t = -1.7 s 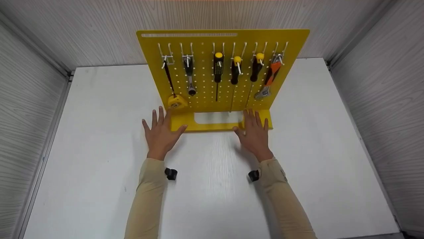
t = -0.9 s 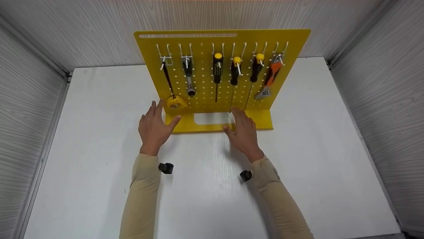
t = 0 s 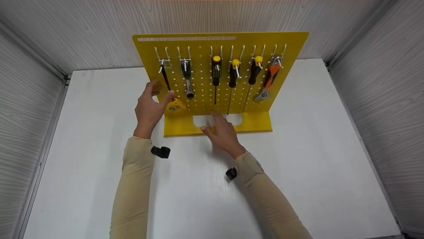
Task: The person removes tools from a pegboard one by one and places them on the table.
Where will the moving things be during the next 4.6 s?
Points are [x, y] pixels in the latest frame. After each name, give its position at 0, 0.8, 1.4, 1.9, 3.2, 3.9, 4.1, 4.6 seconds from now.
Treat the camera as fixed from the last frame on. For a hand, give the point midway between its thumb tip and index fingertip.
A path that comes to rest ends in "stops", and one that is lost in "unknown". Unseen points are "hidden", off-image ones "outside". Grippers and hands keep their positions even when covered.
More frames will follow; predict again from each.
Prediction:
yellow tape measure with black strap: [176, 107] [176, 107] [176, 107] [175, 106] [177, 111] [180, 114] stops
right hand: [203, 116] [194, 117] [190, 113] [186, 111] [183, 109] [175, 108] stops

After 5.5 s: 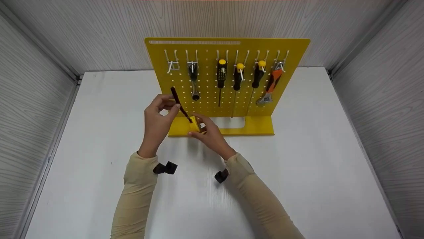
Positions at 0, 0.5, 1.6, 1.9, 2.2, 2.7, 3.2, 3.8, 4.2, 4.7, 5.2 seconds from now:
yellow tape measure with black strap: [195, 125] [201, 127] [211, 136] [212, 138] [212, 141] [212, 145] stops
left hand: [176, 98] [172, 105] [167, 127] [166, 133] [165, 135] [165, 141] [165, 142] [165, 143] [164, 144] stops
right hand: [187, 120] [193, 123] [204, 133] [206, 135] [206, 138] [207, 143] [206, 144] [206, 144] [210, 143] stops

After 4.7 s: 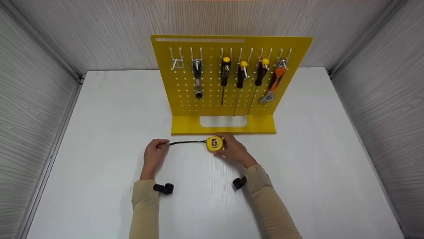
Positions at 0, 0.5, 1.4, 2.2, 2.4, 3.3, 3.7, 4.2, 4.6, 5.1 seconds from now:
left hand: [166, 139] [165, 141] [164, 135] [160, 118] [163, 113] [178, 93] [183, 86] [190, 81] [193, 79] [196, 78]
right hand: [213, 141] [213, 141] [218, 138] [219, 122] [217, 120] [210, 110] [205, 107] [205, 102] [204, 99] [202, 97]

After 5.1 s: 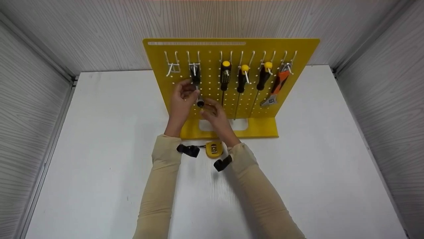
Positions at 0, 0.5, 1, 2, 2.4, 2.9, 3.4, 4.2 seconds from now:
ratchet wrench with dark green handle: [197, 85] [198, 88] [198, 92] [200, 98] [200, 99] [203, 103] [201, 113] [189, 130]
left hand: [193, 82] [195, 85] [196, 84] [195, 84] [196, 86] [198, 91] [193, 102] [174, 123]
right hand: [201, 102] [199, 104] [199, 110] [201, 116] [201, 118] [204, 122] [211, 126] [204, 135]

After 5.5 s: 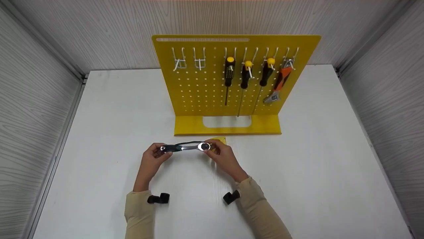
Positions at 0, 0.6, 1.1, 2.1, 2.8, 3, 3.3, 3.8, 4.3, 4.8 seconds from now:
ratchet wrench with dark green handle: [185, 147] [181, 151] [182, 154] [178, 154] [185, 152] stops
left hand: [167, 146] [167, 151] [167, 153] [166, 153] [165, 151] [165, 147] [168, 138] [183, 122] [195, 105] [210, 95]
right hand: [202, 144] [201, 148] [201, 150] [200, 152] [205, 148] [209, 143] [215, 136] [225, 123] [225, 116] [224, 109]

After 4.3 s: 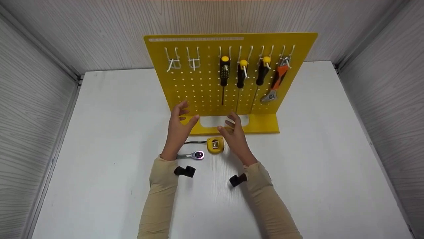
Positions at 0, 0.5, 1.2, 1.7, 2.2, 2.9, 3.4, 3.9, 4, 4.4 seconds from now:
black screwdriver with yellow-dotted handle: [224, 80] [224, 80] [224, 80] [224, 80] [225, 85] [226, 86] [225, 89] [226, 92] [226, 93] [227, 97]
left hand: [191, 106] [206, 95] [216, 86] [221, 85] [223, 87] [222, 78] [223, 81] [223, 84] [223, 85] [223, 89]
right hand: [222, 115] [220, 108] [217, 104] [217, 105] [220, 112] [221, 117] [219, 119] [219, 122] [220, 123] [222, 124]

